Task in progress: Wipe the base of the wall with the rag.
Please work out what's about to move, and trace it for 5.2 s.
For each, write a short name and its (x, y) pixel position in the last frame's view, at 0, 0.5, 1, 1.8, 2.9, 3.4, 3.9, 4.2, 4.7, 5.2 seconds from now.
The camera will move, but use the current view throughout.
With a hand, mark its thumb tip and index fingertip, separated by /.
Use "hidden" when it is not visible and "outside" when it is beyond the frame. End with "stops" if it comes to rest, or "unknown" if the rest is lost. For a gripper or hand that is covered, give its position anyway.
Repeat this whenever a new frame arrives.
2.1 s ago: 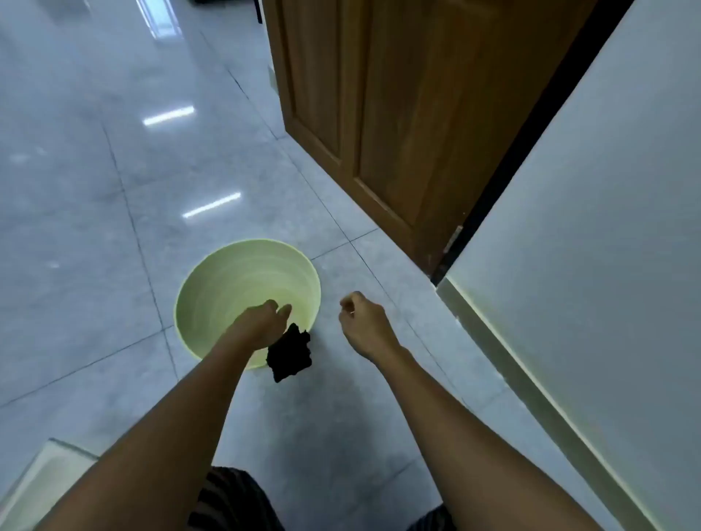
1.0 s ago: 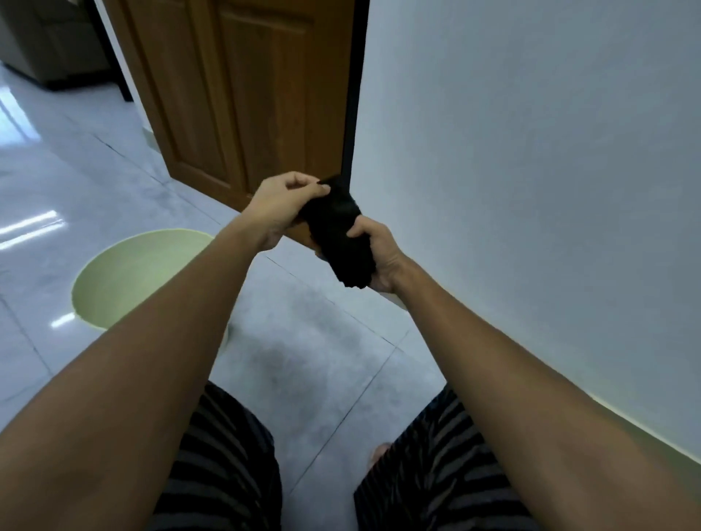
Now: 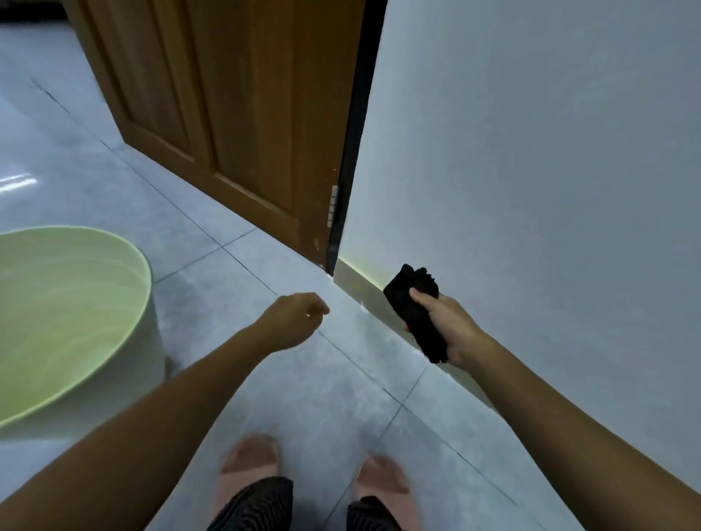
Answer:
black rag: (416, 310) (349, 279) (372, 293) (376, 290) (372, 292) (383, 298) (403, 308) (417, 329) (416, 329) (428, 330)
left hand: (320, 312)/(325, 307) (324, 348)/(324, 318) (339, 364)/(329, 328) (338, 363)/(327, 328) (337, 362)/(333, 332) (359, 389)/(355, 350) (357, 386)/(357, 349) (375, 394)/(356, 347) (381, 398)/(361, 350) (399, 405)/(393, 368)
right hand: (409, 291)/(406, 298) (356, 283)/(352, 270) (364, 306)/(346, 293) (369, 301)/(359, 291) (364, 305)/(350, 292) (370, 308)/(361, 293) (389, 315)/(378, 297) (408, 341)/(400, 328) (409, 341)/(403, 327) (416, 339)/(406, 323)

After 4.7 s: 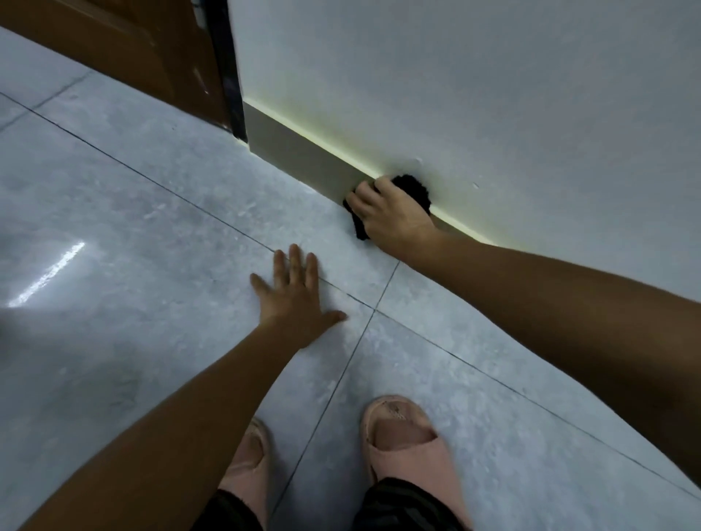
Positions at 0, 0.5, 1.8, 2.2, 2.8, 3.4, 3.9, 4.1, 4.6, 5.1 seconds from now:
black rag: (387, 204) (404, 202) (439, 230) (520, 273) (551, 294) (571, 307) (558, 310) (596, 319) (591, 332) (570, 320)
left hand: (346, 308)/(308, 247) (372, 313)/(358, 265) (425, 348)/(400, 283) (421, 352)/(404, 284) (438, 351)/(424, 293) (464, 357)/(426, 292) (483, 370)/(471, 313) (490, 373)/(479, 316) (489, 368)/(478, 315) (517, 388)/(513, 335)
right hand: (377, 223)/(367, 204) (388, 218)/(371, 196) (428, 250)/(417, 232) (505, 284)/(484, 264) (540, 306)/(516, 285) (565, 321)/(542, 305) (552, 327)/(531, 308) (593, 332)/(562, 304) (588, 344)/(566, 320) (567, 337)/(544, 315)

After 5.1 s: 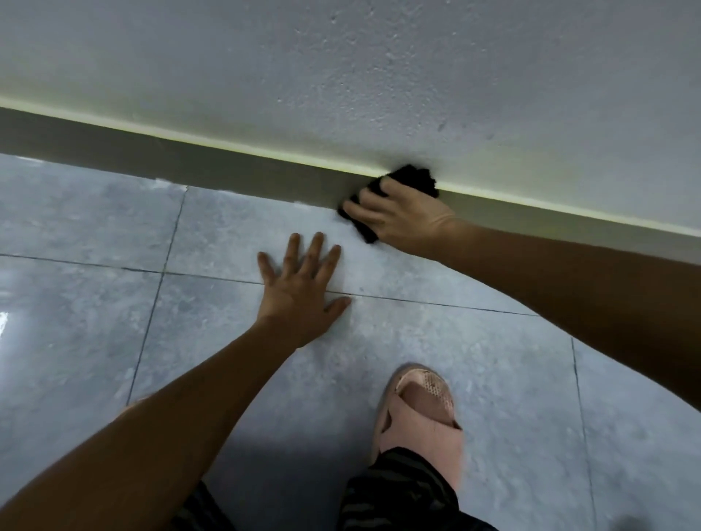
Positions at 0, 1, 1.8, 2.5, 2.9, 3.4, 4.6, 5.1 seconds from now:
black rag: (388, 200) (499, 210) (441, 214) (468, 219) (474, 232) (504, 241) (565, 245) (554, 243)
left hand: (350, 292)/(336, 240) (389, 294)/(383, 245) (408, 297)/(403, 251) (411, 304)/(403, 251) (412, 306)/(401, 252) (430, 306)/(436, 254) (435, 311)/(439, 256) (435, 311)/(438, 257)
right hand: (388, 220)/(365, 205) (503, 221)/(472, 197) (446, 239)/(420, 215) (470, 219)/(476, 219) (480, 236)/(482, 233) (513, 248)/(510, 243) (573, 237)/(569, 237) (558, 236)/(558, 238)

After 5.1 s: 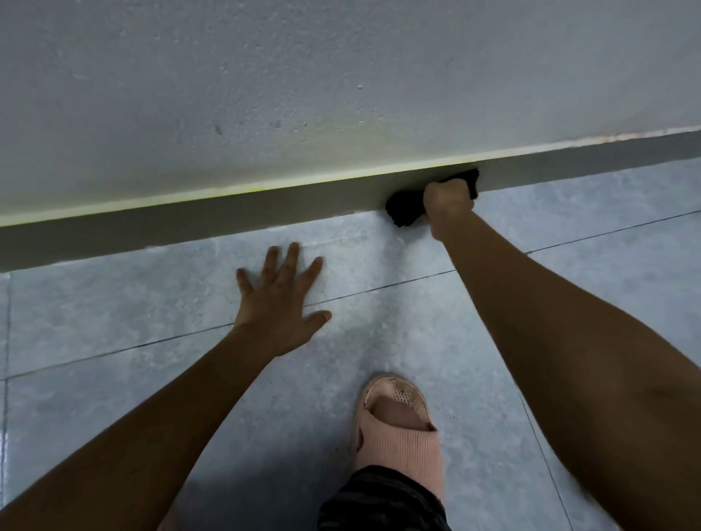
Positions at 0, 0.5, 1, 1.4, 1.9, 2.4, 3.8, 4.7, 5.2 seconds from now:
black rag: (429, 198) (365, 203) (323, 217) (295, 240) (302, 238) (377, 236) (414, 234) (432, 223) (406, 231)
left hand: (331, 308)/(318, 251) (307, 315)/(277, 258) (287, 318)/(245, 261) (281, 321)/(243, 265) (272, 328)/(231, 270) (291, 315)/(267, 261) (293, 319)/(272, 262) (293, 318)/(272, 262) (288, 323)/(271, 264)
right hand: (427, 192)/(434, 192) (371, 204)/(373, 201) (332, 221)/(326, 212) (300, 239)/(303, 233) (305, 237)/(306, 231) (374, 260)/(379, 218) (413, 252)/(387, 213) (424, 209)/(464, 198) (376, 238)/(410, 208)

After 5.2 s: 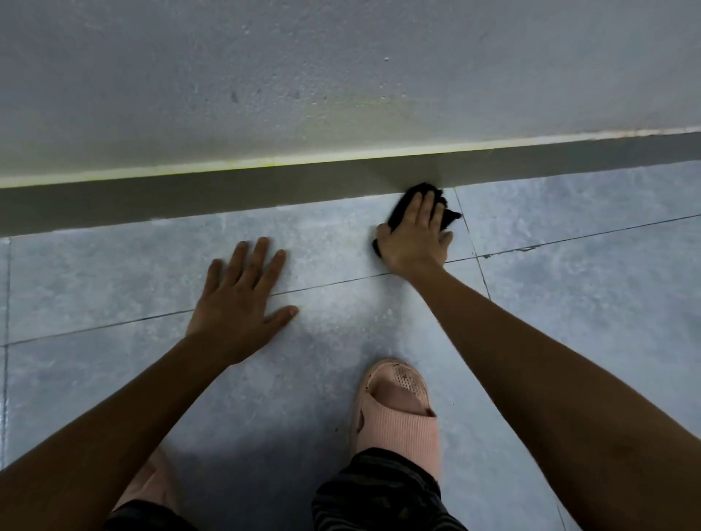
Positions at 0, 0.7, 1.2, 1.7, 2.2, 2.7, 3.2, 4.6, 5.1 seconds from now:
black rag: (416, 218) (373, 221) (346, 232) (356, 225) (309, 224) (177, 240) (133, 242) outside outside
left hand: (294, 304)/(279, 244) (251, 307)/(227, 251) (220, 315)/(196, 251) (150, 319)/(112, 271) (103, 317)/(59, 272) (74, 328)/(42, 281) (54, 330)/(6, 287) outside outside
right hand: (386, 223)/(422, 195) (360, 241)/(360, 203) (323, 244)/(325, 203) (333, 242)/(338, 206) (303, 250)/(295, 213) (195, 264)/(155, 232) (151, 262)/(97, 231) (23, 272)/outside (5, 272)/outside

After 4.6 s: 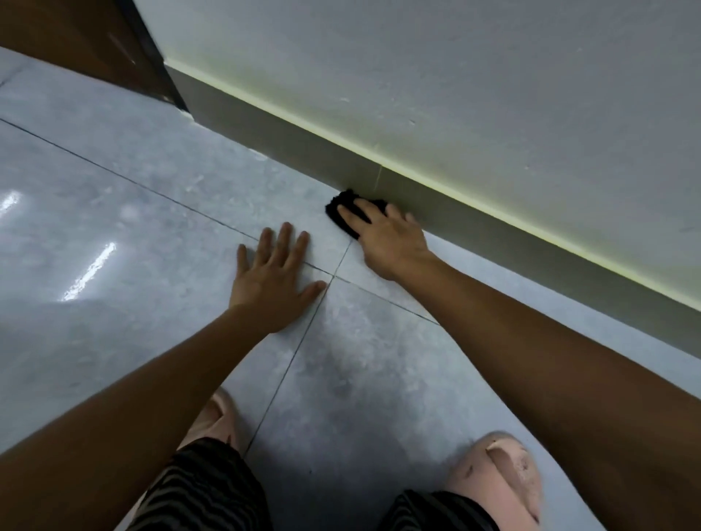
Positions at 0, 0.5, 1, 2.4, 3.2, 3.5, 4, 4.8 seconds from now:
black rag: (360, 217) (351, 211) (383, 225) (405, 234) (314, 198) (233, 162) (248, 160) (210, 142)
left hand: (324, 278)/(303, 227) (286, 264)/(264, 215) (260, 256)/(238, 208) (237, 241)/(212, 197) (201, 235)/(169, 193) (201, 238)/(171, 193) (190, 239)/(150, 192) (190, 242)/(151, 194)
right hand: (370, 234)/(341, 197) (363, 229)/(332, 190) (386, 241)/(363, 203) (414, 253)/(385, 215) (318, 208)/(293, 172) (237, 167)/(210, 134) (259, 171)/(226, 138) (210, 152)/(181, 122)

